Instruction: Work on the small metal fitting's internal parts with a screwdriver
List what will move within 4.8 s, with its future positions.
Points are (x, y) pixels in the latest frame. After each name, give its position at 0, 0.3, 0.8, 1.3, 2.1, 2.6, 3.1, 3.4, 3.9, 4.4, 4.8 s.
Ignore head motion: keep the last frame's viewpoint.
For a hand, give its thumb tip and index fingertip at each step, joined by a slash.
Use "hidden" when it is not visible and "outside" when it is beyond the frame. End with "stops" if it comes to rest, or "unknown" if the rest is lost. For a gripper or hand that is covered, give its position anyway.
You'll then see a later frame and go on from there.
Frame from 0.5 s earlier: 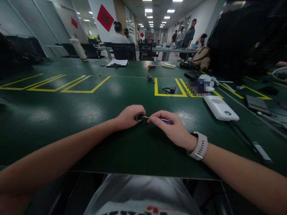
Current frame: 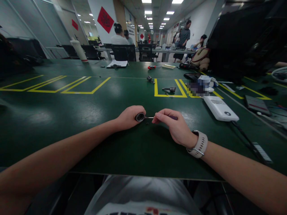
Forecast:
purple-handled screwdriver: (164, 118) (163, 118) (164, 118) (163, 119) (160, 122) (161, 119) (162, 120) (163, 117) (161, 120) (162, 117) (161, 116)
left hand: (143, 118)/(142, 119) (144, 117)/(142, 117) (143, 117)/(142, 117) (142, 117)/(142, 117) (143, 116)/(142, 116) (140, 117)/(142, 118) (140, 117)/(142, 119) (140, 117)/(142, 119) (141, 117)/(142, 119) (140, 117)/(142, 119) (138, 115)/(140, 116)
right hand: (156, 115)/(154, 120) (155, 116)/(151, 119) (156, 115)/(153, 120) (156, 115)/(153, 121) (149, 121)/(147, 124) (152, 117)/(149, 122) (153, 117)/(150, 123) (154, 114)/(152, 120) (152, 117)/(150, 123) (157, 110)/(155, 117) (158, 110)/(156, 118)

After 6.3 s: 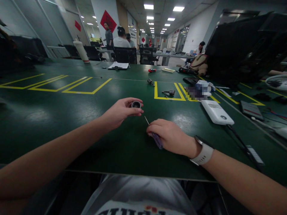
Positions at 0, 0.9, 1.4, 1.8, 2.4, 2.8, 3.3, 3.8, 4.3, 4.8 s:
small round metal fitting: (136, 106) (140, 108) (142, 111) (144, 114) (142, 116) (142, 116) (142, 116) (142, 117) (142, 116) (143, 115)
purple-handled screwdriver: (154, 134) (164, 119) (166, 128) (163, 127) (162, 129) (159, 130) (160, 129) (159, 128) (163, 127) (162, 127)
left hand: (142, 111)/(143, 103) (140, 113)/(143, 103) (143, 115)/(146, 106) (146, 119)/(148, 110) stops
right hand: (151, 134)/(146, 135) (156, 120)/(158, 128) (157, 128)/(153, 127) (155, 127)/(150, 125) (154, 129)/(149, 128) (152, 130)/(146, 128) (153, 129)/(147, 127) (152, 129)/(146, 127) (154, 126)/(149, 126) (154, 127)/(149, 126)

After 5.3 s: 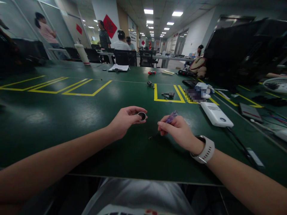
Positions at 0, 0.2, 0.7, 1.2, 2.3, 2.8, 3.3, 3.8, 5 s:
small round metal fitting: (142, 116) (142, 116) (142, 117) (142, 116) (143, 119) (143, 119) (143, 120) (139, 120) (137, 107)
purple-handled screwdriver: (167, 122) (166, 123) (163, 125) (161, 127) (159, 132) (159, 134) (157, 134) (151, 136) (160, 126)
left hand: (145, 117)/(146, 112) (146, 117)/(147, 112) (145, 118)/(147, 112) (145, 118)/(145, 111) (148, 121)/(148, 114) (147, 120)/(148, 113) (146, 120)/(148, 113) (146, 125)/(151, 118) (140, 111)/(140, 103)
right hand: (158, 123)/(160, 131) (157, 124)/(158, 132) (154, 126)/(154, 132) (152, 128)/(152, 134) (153, 132)/(148, 130) (152, 133)/(147, 132) (151, 132)/(146, 131) (146, 136)/(138, 131) (150, 126)/(150, 134)

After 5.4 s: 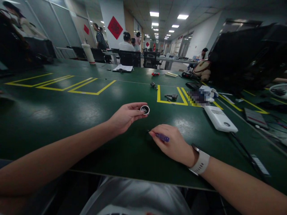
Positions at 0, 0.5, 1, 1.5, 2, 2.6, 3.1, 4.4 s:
small round metal fitting: (145, 110) (149, 118) (148, 122) (145, 114) (138, 113) (141, 121) (139, 119) (145, 122)
purple-handled screwdriver: (158, 136) (168, 134) (164, 137) (168, 128) (169, 122) (163, 130) (161, 124) (163, 122)
left hand: (146, 113)/(148, 105) (150, 121)/(152, 114) (151, 121)/(153, 116) (148, 119)/(149, 110) (145, 117)/(140, 113) (146, 123)/(144, 124) (147, 120)/(143, 122) (147, 122)/(148, 124)
right hand: (151, 135)/(150, 137) (158, 130)/(153, 127) (155, 133)/(150, 130) (158, 125)/(154, 125) (159, 122)/(156, 123) (154, 129)/(150, 130) (157, 122)/(153, 124) (162, 118)/(159, 120)

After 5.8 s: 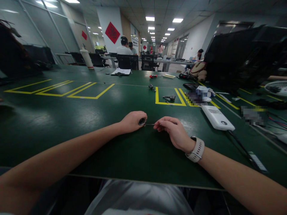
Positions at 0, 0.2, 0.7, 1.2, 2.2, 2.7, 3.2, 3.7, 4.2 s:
purple-handled screwdriver: (162, 124) (163, 124) (159, 126) (159, 129) (159, 123) (161, 124) stops
right hand: (159, 121)/(156, 125) (161, 120)/(158, 124) (152, 127)/(146, 126) (153, 128)/(150, 130) (157, 120)/(152, 123) (155, 123)/(151, 126) (156, 122)/(151, 125) (157, 121)/(153, 124) (154, 124)/(148, 126)

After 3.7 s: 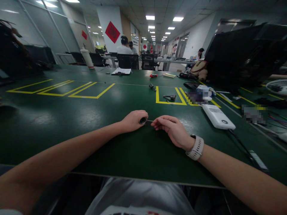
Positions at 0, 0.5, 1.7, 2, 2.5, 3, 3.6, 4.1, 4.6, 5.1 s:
small round metal fitting: (143, 121) (143, 120) (143, 122) (143, 122) (139, 112) (130, 102) (131, 101) (131, 95) (129, 100) (135, 106)
purple-handled screwdriver: (161, 122) (162, 123) (160, 122) (160, 122) (161, 122) (141, 122) (145, 123) (141, 124) (167, 119) (165, 121)
left hand: (145, 122)/(145, 122) (145, 120)/(145, 121) (144, 121)/(145, 123) (144, 121)/(145, 123) (144, 115)/(140, 114) (137, 102)/(132, 101) (138, 103)/(132, 102) (140, 95)/(135, 95) (132, 100)/(131, 97) (136, 108)/(137, 101)
right hand: (158, 120)/(154, 123) (155, 123)/(149, 125) (158, 118)/(154, 122) (158, 119)/(154, 124) (156, 125)/(153, 121) (139, 126)/(136, 126) (145, 127)/(140, 128) (141, 129)/(135, 127) (163, 113)/(160, 121) (159, 116)/(157, 123)

